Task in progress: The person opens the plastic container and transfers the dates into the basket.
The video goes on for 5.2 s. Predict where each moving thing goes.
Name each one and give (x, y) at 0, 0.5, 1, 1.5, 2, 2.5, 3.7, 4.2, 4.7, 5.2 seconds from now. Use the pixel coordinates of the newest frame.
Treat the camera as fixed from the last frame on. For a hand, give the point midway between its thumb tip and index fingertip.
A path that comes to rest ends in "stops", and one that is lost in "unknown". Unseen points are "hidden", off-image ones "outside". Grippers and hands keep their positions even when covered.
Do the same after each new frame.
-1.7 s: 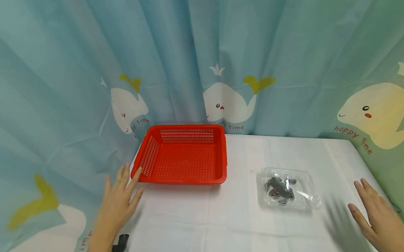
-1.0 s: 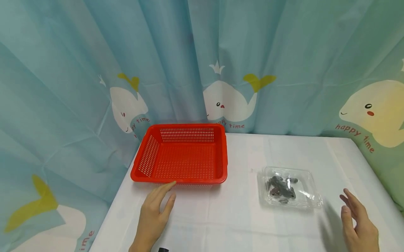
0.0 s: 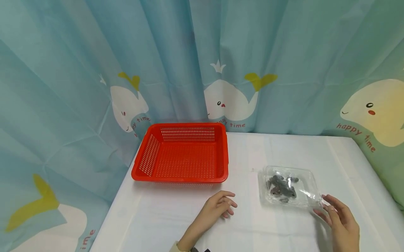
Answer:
clear plastic clamshell container: (289, 187) (289, 187) (285, 184) (279, 178) (277, 176) (275, 174) (270, 172) stops
left hand: (234, 201) (252, 195) (262, 191) (257, 184) (269, 181) (288, 187) (295, 187) (296, 192) stops
right hand: (327, 200) (321, 204) (315, 203) (310, 196) (303, 192) (301, 193) (296, 190) stops

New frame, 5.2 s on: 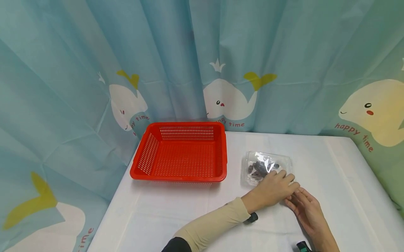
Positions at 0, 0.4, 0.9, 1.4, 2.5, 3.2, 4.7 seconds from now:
clear plastic clamshell container: (268, 172) (268, 171) (268, 171) (269, 171) (274, 172) stops
left hand: (293, 192) (286, 187) (271, 184) (260, 182) (255, 180) (260, 179) (258, 174)
right hand: (292, 189) (292, 190) (292, 191) (292, 190) (299, 190) stops

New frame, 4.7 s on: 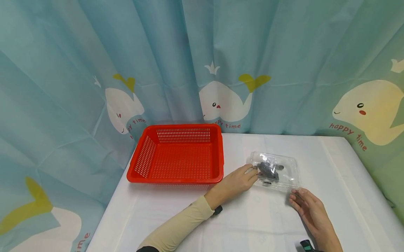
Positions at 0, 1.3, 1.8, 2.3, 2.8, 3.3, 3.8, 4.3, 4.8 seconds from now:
left hand: (254, 175) (255, 179) (255, 176) (254, 175) (255, 174) (259, 159) (257, 145) (254, 146) (250, 146)

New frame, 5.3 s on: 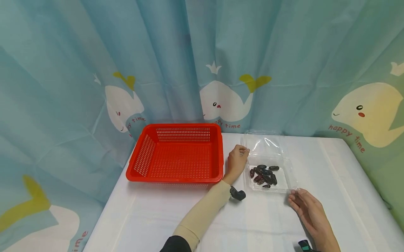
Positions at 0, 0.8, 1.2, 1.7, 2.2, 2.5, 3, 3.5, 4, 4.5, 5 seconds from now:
dark brown date: hidden hidden hidden hidden hidden hidden hidden hidden (280, 175) (279, 170) (265, 156)
left hand: (248, 149) (248, 151) (258, 156) (271, 172) (278, 179) (278, 182) (277, 183) (279, 185) (280, 178) (282, 171) (265, 156)

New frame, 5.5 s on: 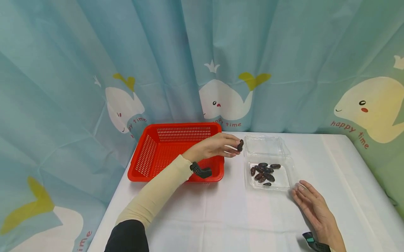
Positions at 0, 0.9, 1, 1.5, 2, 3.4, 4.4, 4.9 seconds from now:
dark brown date: (241, 146) (211, 139) (211, 140) (211, 143) (212, 148) stops
left hand: (240, 145) (211, 138) (212, 138) (212, 141) (212, 145) (213, 135) (248, 165) (261, 177)

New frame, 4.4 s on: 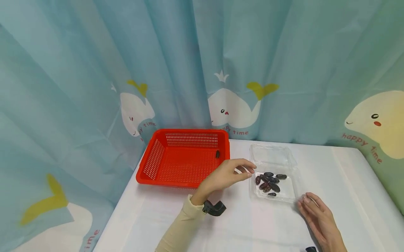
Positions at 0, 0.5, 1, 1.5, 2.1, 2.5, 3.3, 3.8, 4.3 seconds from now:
left hand: (254, 173) (266, 186) (267, 183) (267, 184) (270, 188) (270, 188) (269, 184) stops

